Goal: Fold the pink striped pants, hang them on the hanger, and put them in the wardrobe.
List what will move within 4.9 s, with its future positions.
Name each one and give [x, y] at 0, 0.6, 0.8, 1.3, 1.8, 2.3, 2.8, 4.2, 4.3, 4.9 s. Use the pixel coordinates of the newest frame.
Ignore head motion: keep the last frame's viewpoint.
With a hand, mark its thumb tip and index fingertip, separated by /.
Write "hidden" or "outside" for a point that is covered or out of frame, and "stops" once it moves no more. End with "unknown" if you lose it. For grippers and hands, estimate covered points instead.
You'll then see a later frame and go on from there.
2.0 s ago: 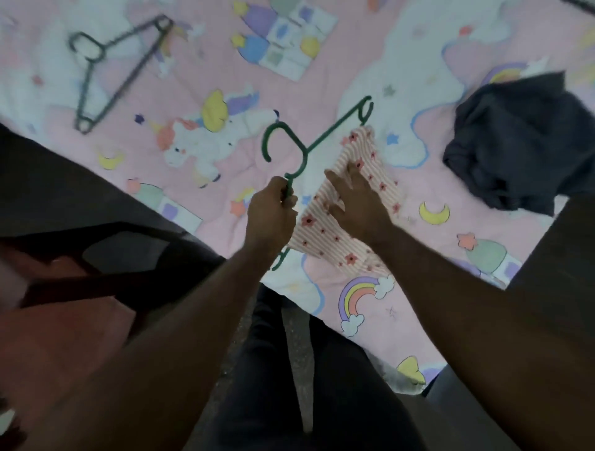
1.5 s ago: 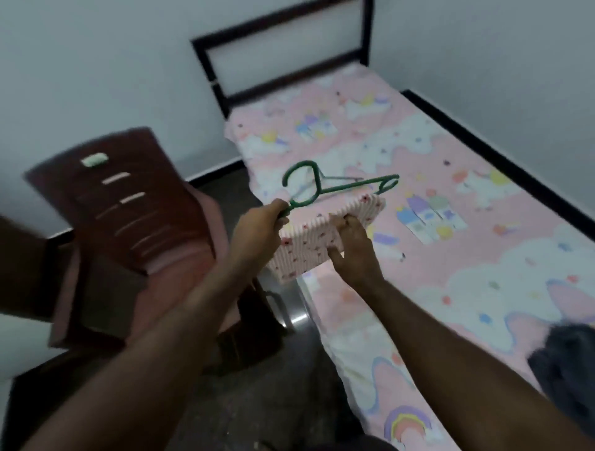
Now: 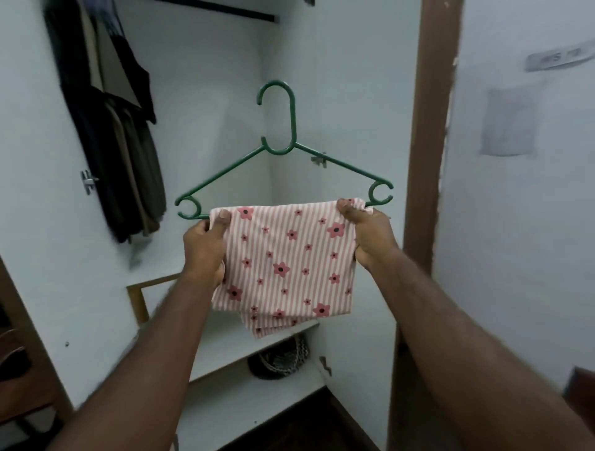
green plastic hanger: [281, 154] [221, 108] [221, 101] [229, 81] [215, 67] [142, 41] [167, 56] [155, 49] [160, 54] [186, 66]
pink striped floral pants: [285, 262] [220, 191] [220, 180] [227, 147] [210, 126] [173, 101] [163, 101] [152, 88] [157, 91] [166, 88]
left hand: [228, 211]/[231, 219] [171, 146]/[155, 146] [175, 131]/[147, 129] [193, 105]/[163, 95] [181, 80]/[151, 65] [154, 47]/[134, 33] [151, 48]/[135, 31] [146, 41]/[125, 21] [145, 52]/[138, 44] [169, 111]/[148, 90]
right hand: [336, 207]/[338, 208] [259, 148]/[283, 146] [255, 140]/[281, 137] [262, 111]/[274, 113] [237, 97]/[251, 96] [202, 90]/[201, 90] [191, 86]/[188, 92] [159, 63]/[164, 63] [165, 72]/[166, 66] [177, 86]/[173, 89]

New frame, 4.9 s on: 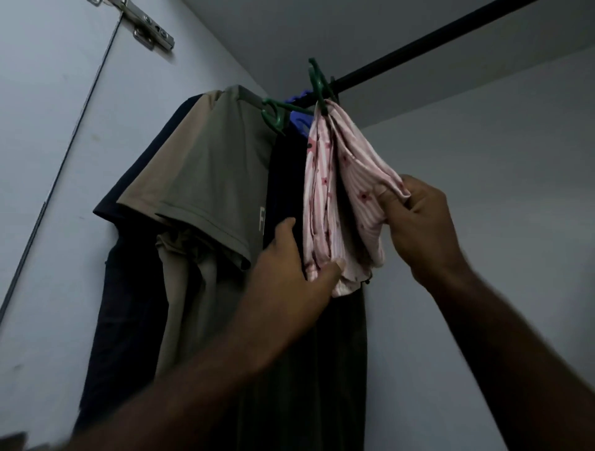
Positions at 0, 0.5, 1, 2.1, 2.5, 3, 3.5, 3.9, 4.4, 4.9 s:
pink striped floral pants: [344, 195] [370, 191] [373, 186] [365, 182] [369, 179] [358, 182] [377, 185] [350, 192] [353, 193] [352, 196]
left hand: [341, 259]/[294, 208] [346, 253]/[336, 264] [358, 255]/[334, 268] [347, 216]/[345, 213] [343, 221]/[345, 214] [341, 224]/[333, 210] [332, 210]/[348, 195] [318, 220]/[324, 206] [316, 213]/[323, 205] [323, 221]/[330, 209]
right hand: [380, 184]/[374, 199] [407, 188]/[406, 149] [404, 191]/[426, 140] [390, 259]/[376, 248] [368, 238]/[359, 224] [328, 270]/[323, 241] [346, 245]/[375, 199] [384, 276]/[376, 234] [410, 273]/[403, 245] [401, 286]/[394, 269]

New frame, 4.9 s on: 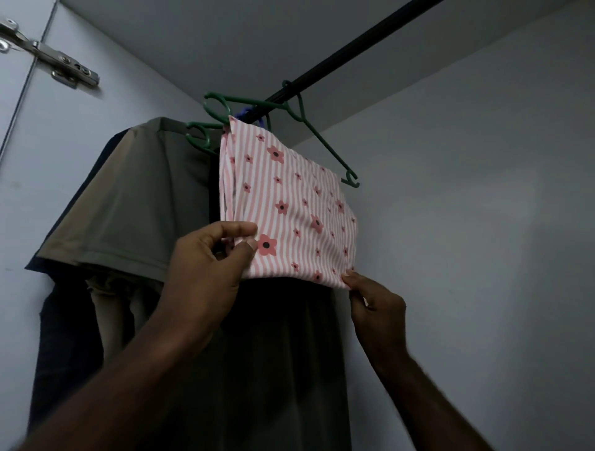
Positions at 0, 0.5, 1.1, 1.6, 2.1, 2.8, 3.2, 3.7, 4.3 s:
green plastic hanger: [296, 116] [296, 116] [296, 116] [289, 109] [292, 105] [294, 110] [290, 103] [290, 114] [266, 112]
pink striped floral pants: [288, 209] [290, 208] [290, 211] [306, 222] [301, 223] [297, 227] [302, 227] [293, 228] [291, 230]
left hand: [254, 239]/[258, 228] [255, 240]/[258, 229] [266, 223]/[260, 226] [259, 101]/[249, 127] [244, 98]/[240, 115] [269, 91]/[264, 85] [275, 133]/[254, 136] [266, 131]/[249, 130] [249, 128]/[244, 131]
right hand: [352, 287]/[345, 271] [344, 275]/[339, 274] [315, 178]/[317, 164] [281, 121]/[278, 138] [269, 121]/[274, 141] [254, 125]/[265, 143] [285, 127]/[271, 126] [327, 169]/[325, 180] [267, 116]/[267, 116]

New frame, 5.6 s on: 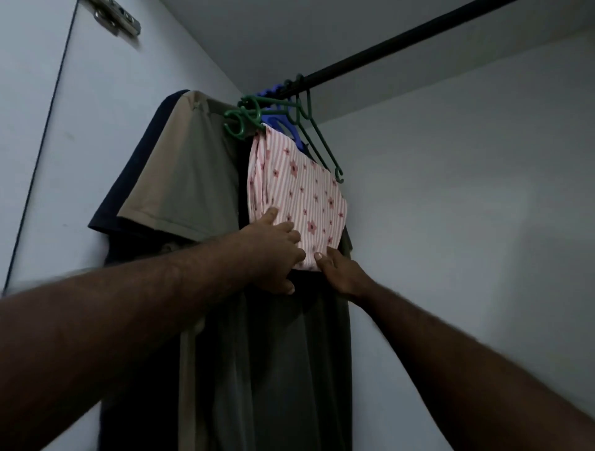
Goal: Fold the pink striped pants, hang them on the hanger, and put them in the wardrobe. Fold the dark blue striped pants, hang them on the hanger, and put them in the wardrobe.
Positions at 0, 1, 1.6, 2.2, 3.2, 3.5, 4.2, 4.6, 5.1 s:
pink striped floral pants: [297, 203] [328, 291] hidden hidden hidden hidden hidden hidden hidden
left hand: [295, 286]/[305, 249] outside unknown
right hand: [315, 254]/[318, 249] outside unknown

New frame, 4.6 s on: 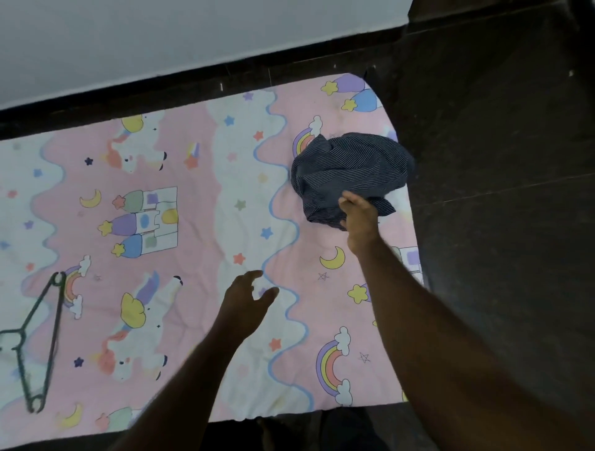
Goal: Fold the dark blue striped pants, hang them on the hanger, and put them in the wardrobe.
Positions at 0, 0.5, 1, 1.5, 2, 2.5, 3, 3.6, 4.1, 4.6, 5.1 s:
dark blue striped pants: [350, 177] [318, 262] [155, 401] outside outside outside [130, 441] hidden hidden hidden hidden
left hand: [277, 287]/[262, 271] [269, 277]/[278, 271] outside outside outside outside outside unknown
right hand: [340, 203]/[342, 197] [312, 288]/[309, 293] [204, 396]/[211, 390] outside outside [218, 364]/[207, 346] [233, 327]/[222, 301] unknown

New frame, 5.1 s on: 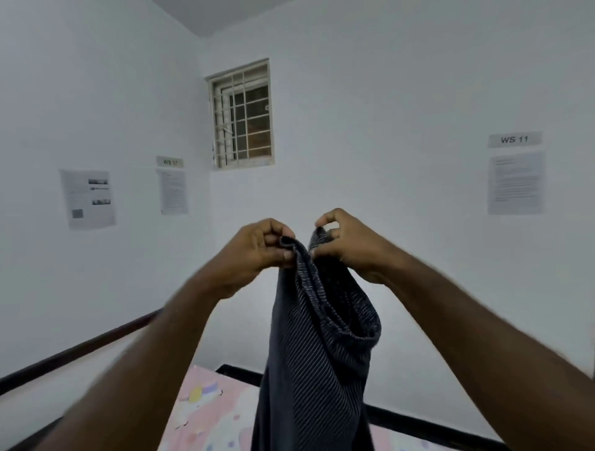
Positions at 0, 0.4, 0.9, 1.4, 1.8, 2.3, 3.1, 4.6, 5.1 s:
dark blue striped pants: [316, 349] [331, 402] outside outside outside outside outside [333, 357] [312, 432]
left hand: [291, 256]/[292, 241] [292, 295]/[295, 284] [301, 333]/[300, 324] [324, 424]/[328, 414] outside outside outside [329, 251]/[331, 249] [311, 292]/[305, 290]
right hand: [315, 258]/[317, 232] [315, 291]/[308, 282] [372, 363]/[366, 372] outside [393, 439]/outside outside outside [304, 237]/[319, 237] [361, 397]/[365, 446]

